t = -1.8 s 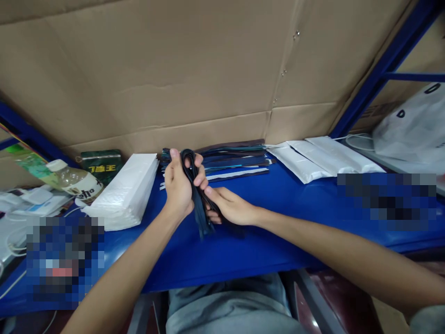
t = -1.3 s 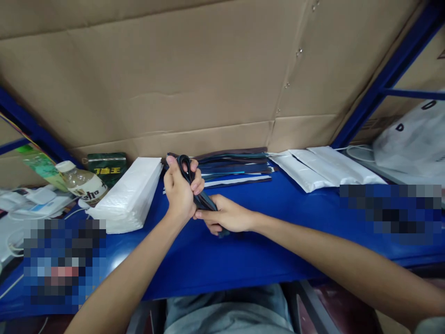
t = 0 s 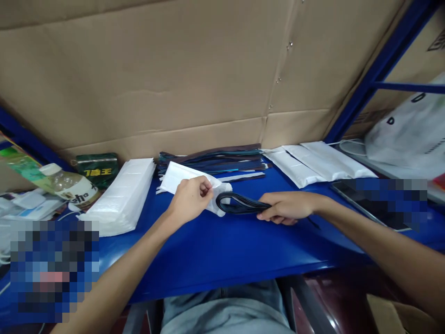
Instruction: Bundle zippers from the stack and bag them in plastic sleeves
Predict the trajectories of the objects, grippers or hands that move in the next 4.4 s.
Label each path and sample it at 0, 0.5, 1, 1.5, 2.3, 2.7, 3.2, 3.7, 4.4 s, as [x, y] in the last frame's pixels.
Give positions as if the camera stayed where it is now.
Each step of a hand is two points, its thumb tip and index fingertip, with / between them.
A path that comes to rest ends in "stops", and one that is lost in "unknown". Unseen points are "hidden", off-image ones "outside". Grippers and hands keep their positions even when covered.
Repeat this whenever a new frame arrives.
bundle of dark zippers: [252, 206] [253, 199] [250, 196] [236, 194] [221, 195] [221, 197] [221, 195] [217, 193] hidden
white plastic sleeve: [189, 183] [183, 198] [179, 201] [177, 203] [177, 203] [179, 204] stops
left hand: [213, 192]/[213, 193] [224, 214]/[224, 187] [217, 211]/[207, 181] [215, 206]/[208, 182] [213, 210]/[208, 186] [212, 208]/[208, 187] [211, 211]/[201, 185] [212, 209]/[204, 185] [206, 196]/[205, 186]
right hand: [258, 219]/[271, 216] [258, 211]/[270, 206] [254, 206]/[266, 201] [239, 205]/[249, 198] [226, 209]/[220, 202] [231, 202]/[226, 193] [219, 202]/[218, 204] [219, 201]/[207, 195] [215, 195]/[213, 196]

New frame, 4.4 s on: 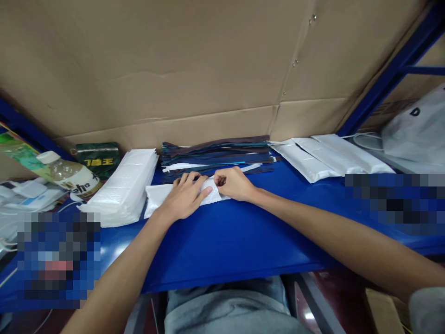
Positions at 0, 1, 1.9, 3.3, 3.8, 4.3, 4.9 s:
white plastic sleeve: [184, 196] [188, 194] [185, 193] [375, 121] [362, 133] [344, 150] [344, 150]
white zipper: [247, 168] [247, 168] [247, 168] [219, 174] [205, 177] [209, 177] [213, 175]
left hand: [211, 189]/[210, 179] [215, 205]/[208, 184] [214, 200]/[212, 182] [203, 186]/[209, 180] [189, 186]/[192, 179] [185, 182]/[187, 185] [201, 183]/[202, 186]
right hand: [221, 188]/[219, 189] [223, 186]/[225, 183] [220, 184]/[213, 187] [370, 80]/[379, 85] unknown

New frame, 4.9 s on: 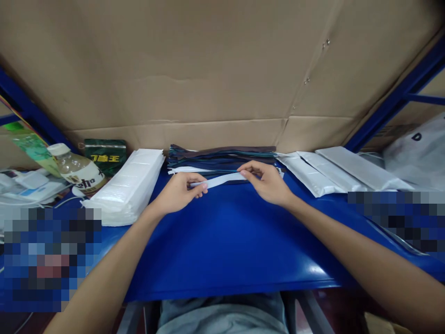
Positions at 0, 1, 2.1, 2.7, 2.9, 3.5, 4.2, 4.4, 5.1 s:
white zipper: [221, 180] [286, 196] [231, 181] [199, 186] [201, 187] [232, 183] [232, 191] [234, 191] [244, 188]
left hand: [211, 187]/[210, 190] [227, 198]/[231, 194] [179, 178]/[172, 182] [239, 206]/[226, 209] [240, 209]/[229, 213] [195, 189]/[190, 194] [169, 178]/[168, 174] [171, 182]/[173, 178] [228, 191]/[225, 194]
right hand: [241, 172]/[238, 173] [225, 196]/[227, 198] [290, 185]/[293, 187] [252, 201]/[249, 201] [244, 204]/[242, 202] [269, 185]/[262, 179] [266, 184]/[256, 181] [247, 201]/[235, 202] [232, 198]/[229, 199]

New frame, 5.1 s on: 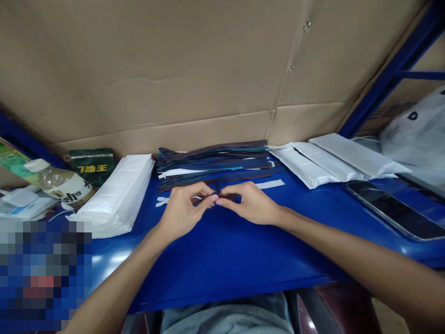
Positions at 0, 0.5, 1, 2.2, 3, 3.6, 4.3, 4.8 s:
dark grey zipper: [219, 186] [218, 183] [214, 167] [215, 185] [224, 191] stops
brown zipper: hidden hidden [217, 181] [217, 181] [217, 181] [217, 181] [240, 181] [217, 181]
left hand: [214, 194]/[212, 198] [201, 184]/[199, 184] [160, 173]/[155, 164] [190, 192]/[188, 194] [163, 195]/[155, 202] [159, 185]/[160, 186] [223, 201]/[221, 204] [196, 182]/[195, 184]
right hand: [218, 201]/[217, 202] [237, 185]/[237, 189] [270, 170]/[276, 175] [247, 185]/[242, 180] [283, 180]/[283, 173] [269, 171]/[274, 170] [221, 212]/[221, 214] [241, 179]/[243, 185]

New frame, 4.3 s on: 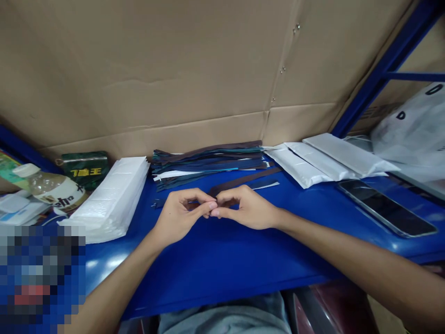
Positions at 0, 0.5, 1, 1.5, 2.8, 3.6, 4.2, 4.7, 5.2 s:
brown zipper: [233, 184] [211, 184] [211, 175] [194, 185] [213, 196] [219, 193] stops
dark teal zipper: hidden hidden hidden hidden [184, 182] [190, 181] [211, 188] [211, 187] [210, 171]
left hand: [216, 204]/[214, 207] [189, 185]/[189, 187] [152, 180]/[150, 179] [219, 208]/[210, 204] [157, 209]/[151, 215] [158, 190]/[159, 191] [211, 199]/[211, 201] [213, 198]/[215, 199] [164, 177]/[164, 176]
right hand: [214, 215]/[215, 217] [235, 182]/[237, 187] [271, 167]/[272, 172] [223, 199]/[222, 196] unknown

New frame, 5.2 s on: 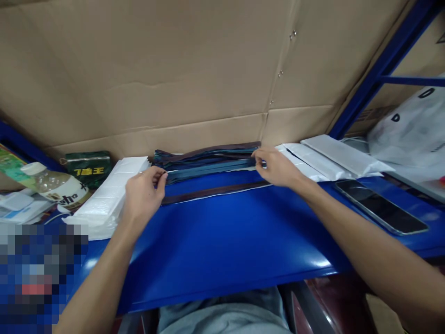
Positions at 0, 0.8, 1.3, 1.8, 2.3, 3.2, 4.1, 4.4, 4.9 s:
dark teal zipper: [211, 170] [188, 183] [210, 190] [214, 186] [219, 192] stops
white zipper: [173, 174] [173, 174] [173, 174] [173, 174] [175, 176] [206, 178] [212, 168] [210, 179] [188, 183]
left hand: [165, 176]/[166, 176] [212, 200]/[207, 197] [194, 193]/[194, 196] [154, 200]/[152, 205] [155, 184]/[151, 180] [214, 194]/[216, 196] [159, 174]/[159, 174] [168, 173]/[162, 163] [214, 202]/[215, 202]
right hand: [259, 166]/[260, 169] [226, 194]/[222, 193] [233, 187]/[228, 184] [286, 170]/[279, 166] [265, 169]/[271, 169] [217, 201]/[217, 202] [267, 164]/[266, 167] [255, 170]/[258, 175] [222, 204]/[220, 205]

